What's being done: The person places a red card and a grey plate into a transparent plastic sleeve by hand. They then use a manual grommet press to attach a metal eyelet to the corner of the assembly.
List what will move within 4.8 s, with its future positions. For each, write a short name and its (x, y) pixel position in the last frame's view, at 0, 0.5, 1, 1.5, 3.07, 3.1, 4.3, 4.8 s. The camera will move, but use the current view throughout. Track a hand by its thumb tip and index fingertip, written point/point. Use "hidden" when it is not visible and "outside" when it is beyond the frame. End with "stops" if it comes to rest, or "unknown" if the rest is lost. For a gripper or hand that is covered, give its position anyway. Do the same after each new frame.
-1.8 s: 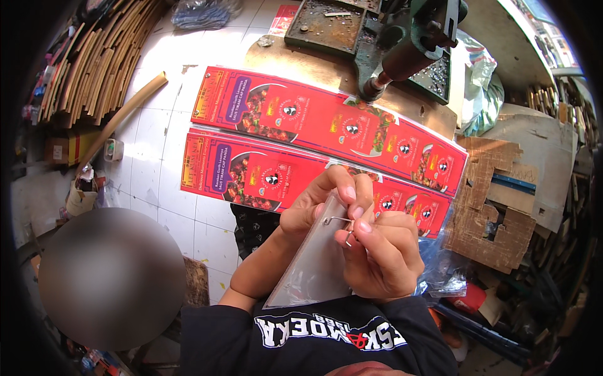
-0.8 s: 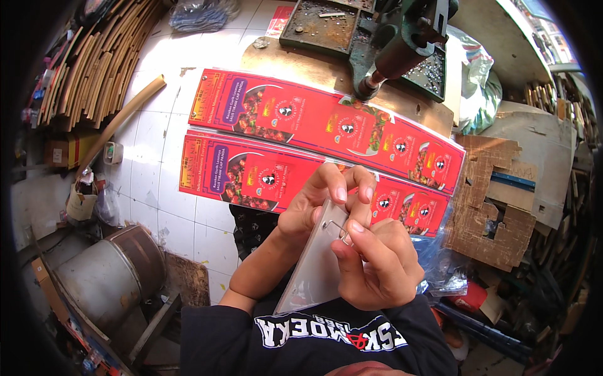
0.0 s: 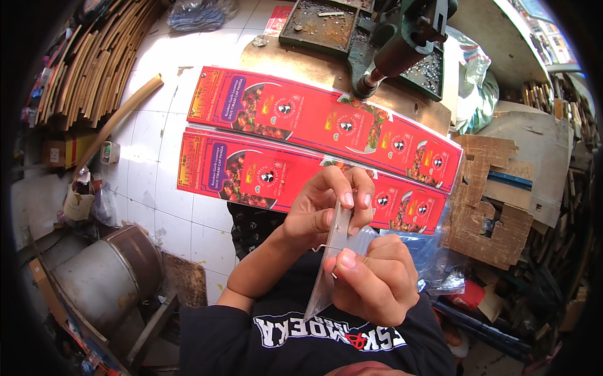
small bent metal wire clip: (333, 257) (347, 228) (350, 230) (342, 223) (352, 229) (352, 229) (349, 234) (345, 232)
left hand: (321, 220)/(344, 205) (305, 210)/(332, 198) (302, 217)/(329, 195) (305, 219)/(332, 198) (313, 219)/(336, 195) (312, 218)/(336, 195) (318, 225)/(338, 202) (312, 220)/(337, 200)
right hand: (335, 256)/(341, 253) (335, 237)/(354, 221) (340, 231)/(356, 221) (345, 223)/(350, 209) (345, 237)/(356, 221) (344, 236)/(356, 221) (338, 241)/(353, 232) (335, 240)/(350, 228)

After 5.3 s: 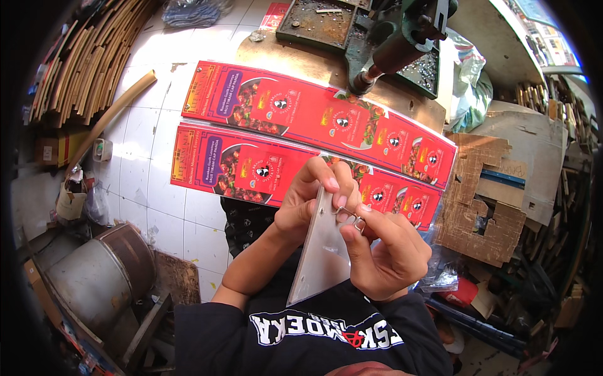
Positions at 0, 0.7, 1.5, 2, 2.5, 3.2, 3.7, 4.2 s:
left hand: (307, 206)/(330, 188) (316, 213)/(337, 191) (318, 215)/(338, 190) (318, 210)/(336, 188) (312, 215)/(334, 190) (313, 214)/(334, 191) (315, 213)/(336, 190) (314, 212)/(339, 202)
right hand: (345, 225)/(360, 206) (343, 228)/(352, 210) (346, 225)/(355, 211) (350, 221)/(351, 214) (339, 224)/(348, 204) (338, 222)/(351, 209) (343, 220)/(354, 205) (339, 226)/(351, 210)

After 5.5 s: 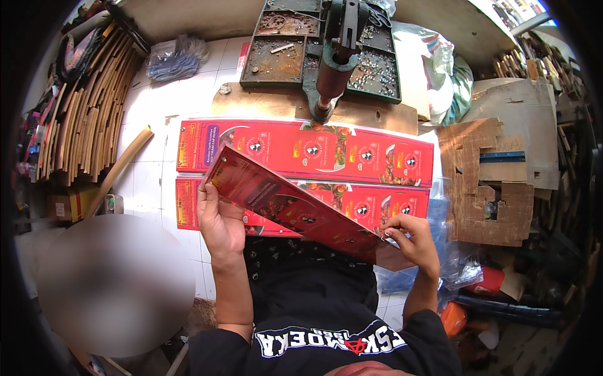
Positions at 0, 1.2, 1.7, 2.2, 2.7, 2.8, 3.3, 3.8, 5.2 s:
red printed card with grey backing in a clear sleeve: (297, 209) (309, 223) (302, 195) (302, 148) (310, 146) stops
small bent metal wire clip: (384, 235) (398, 234) (391, 165) (362, 181) (342, 147) (344, 156) (305, 218) (307, 222) (318, 230)
left hand: (208, 183)/(214, 172) (210, 225)/(214, 223) (181, 209)/(185, 205) (170, 180)/(174, 174) (205, 201)/(178, 183) (300, 234)/(287, 212) outside outside (312, 230)/(310, 212)
right hand: (386, 234)/(385, 230) (402, 229)/(399, 225) (395, 165)/(393, 160) (367, 178)/(365, 168) (347, 150)/(345, 140) (348, 158)/(347, 148) (309, 218)/(306, 212) (308, 224)/(306, 218) (325, 243)/(321, 224)

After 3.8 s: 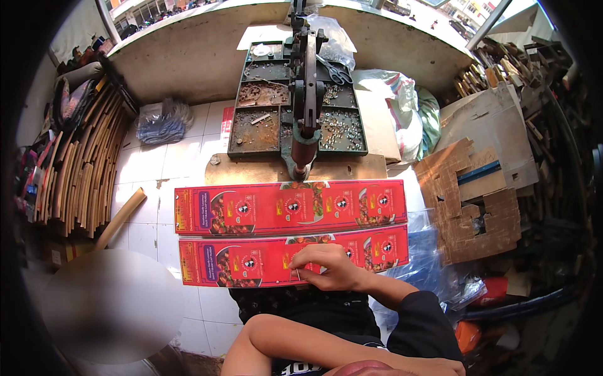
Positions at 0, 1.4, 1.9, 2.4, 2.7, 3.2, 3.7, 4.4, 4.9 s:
small bent metal wire clip: (296, 272) (307, 277) (304, 267) (312, 267) (309, 268) (361, 176) (349, 170) stops
left hand: outside (301, 278)/(297, 263) (306, 275)/(293, 251) (313, 277)/(310, 257) (312, 280)/(308, 260) (265, 237)/(259, 226) (264, 229)/(260, 218) stops
right hand: (297, 273)/(294, 268) (315, 288)/(308, 272) (313, 279)/(308, 264) (317, 275)/(315, 260) (316, 274)/(313, 261) (364, 182)/(364, 172) (355, 173)/(354, 168) (354, 175)/(353, 169) unknown

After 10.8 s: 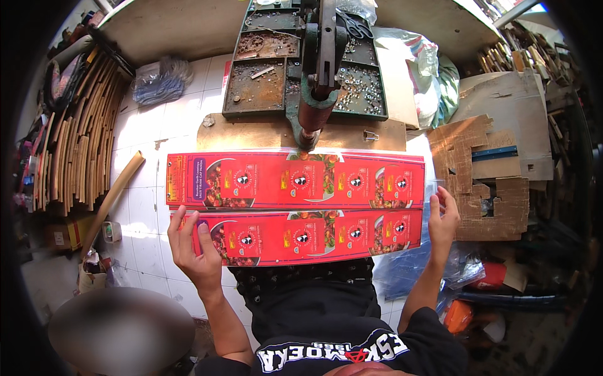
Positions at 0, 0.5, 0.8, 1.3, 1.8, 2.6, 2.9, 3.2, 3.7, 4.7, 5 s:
left hand: (202, 225)/(194, 212) (179, 232)/(170, 228) (182, 229)/(171, 228) stops
right hand: (435, 195)/(440, 187) (415, 222)/(424, 214) (412, 198)/(419, 185) (353, 99)/(343, 95) (353, 99)/(352, 96) (361, 94)/(358, 92) (360, 96)/(358, 95) (355, 96)/(357, 97) (346, 113)/(345, 108) (324, 131)/(325, 125) (326, 132)/(324, 124)

